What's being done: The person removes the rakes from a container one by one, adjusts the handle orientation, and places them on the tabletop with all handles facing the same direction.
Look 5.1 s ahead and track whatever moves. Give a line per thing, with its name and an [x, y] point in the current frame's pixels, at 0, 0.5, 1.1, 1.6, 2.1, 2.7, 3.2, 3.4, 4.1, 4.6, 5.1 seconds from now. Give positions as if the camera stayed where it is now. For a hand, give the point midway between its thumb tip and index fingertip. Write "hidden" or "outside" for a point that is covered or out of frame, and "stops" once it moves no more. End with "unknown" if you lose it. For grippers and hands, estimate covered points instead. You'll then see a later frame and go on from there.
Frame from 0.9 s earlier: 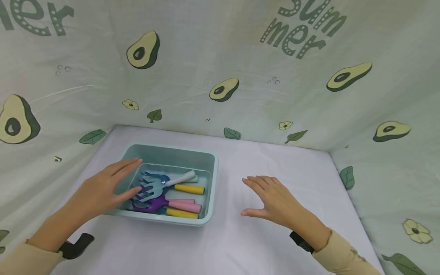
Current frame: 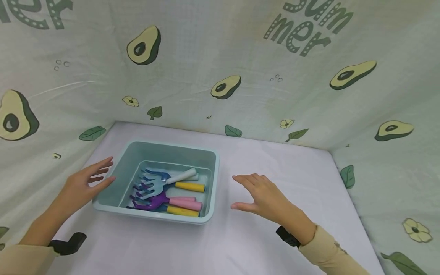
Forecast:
light blue toy rake: [167, 182] [167, 182] [167, 182] [167, 182] [167, 182] [167, 182] [166, 182] [166, 182] [169, 183] [164, 180] [156, 176]
right hand: [234, 195] [219, 189] [196, 181] [179, 177] [169, 175] [165, 178] [173, 178] [176, 178] [182, 183] [178, 182] [170, 180]

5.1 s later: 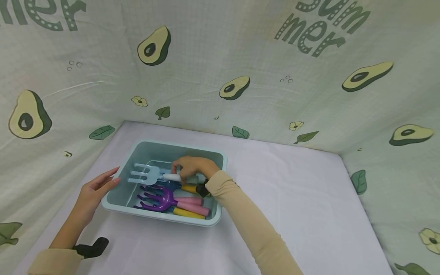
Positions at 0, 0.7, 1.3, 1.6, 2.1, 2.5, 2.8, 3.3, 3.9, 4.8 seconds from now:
light blue toy rake: [164, 176] [165, 166] [194, 168] [216, 169] [243, 182] [246, 191] [245, 195] [241, 197] [237, 195] [233, 195]
right hand: [177, 181] [179, 175] [205, 181] [225, 185] [248, 199] [249, 210] [246, 212] [240, 214] [235, 212] [233, 210]

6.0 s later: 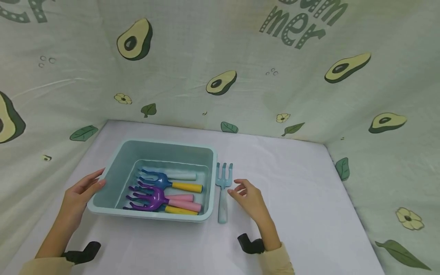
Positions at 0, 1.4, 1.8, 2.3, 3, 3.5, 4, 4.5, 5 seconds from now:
purple rake with pink handle: [168, 202] [168, 202] [168, 202] [168, 202] [169, 201] [168, 203] [166, 204] [161, 200] [153, 190]
right hand: [232, 188] [170, 178] [163, 189] [171, 201] [177, 210] [178, 214] [180, 214] [172, 210] [162, 199]

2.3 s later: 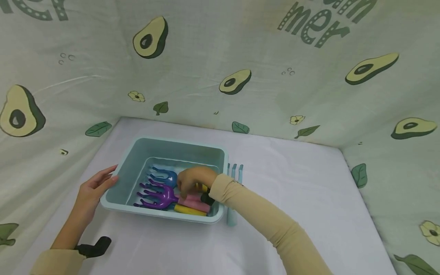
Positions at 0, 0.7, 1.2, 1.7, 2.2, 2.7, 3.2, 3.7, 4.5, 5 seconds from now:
purple rake with pink handle: [177, 200] [179, 201] [178, 202] [176, 203] [172, 200] [164, 188] [164, 174] [167, 167] [193, 155] [227, 161]
right hand: [181, 201] [187, 210] [188, 214] [190, 214] [182, 210] [173, 199] [172, 185] [176, 177] [200, 171] [233, 178]

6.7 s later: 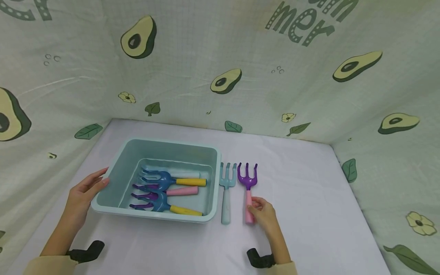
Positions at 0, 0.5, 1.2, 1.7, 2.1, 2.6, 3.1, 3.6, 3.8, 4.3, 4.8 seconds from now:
right hand: [252, 205] [249, 206] [248, 207] [252, 204] [249, 195] [237, 182] [207, 174] [179, 170] [176, 169] [173, 175] [179, 182]

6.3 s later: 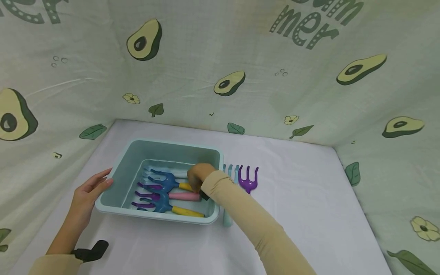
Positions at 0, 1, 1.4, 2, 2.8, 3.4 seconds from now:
blue rake with yellow handle: [178, 185] [170, 175] [163, 164] [160, 147] [199, 144] [241, 165]
right hand: [197, 191] [182, 186] [174, 178] [172, 163] [211, 164] [250, 187]

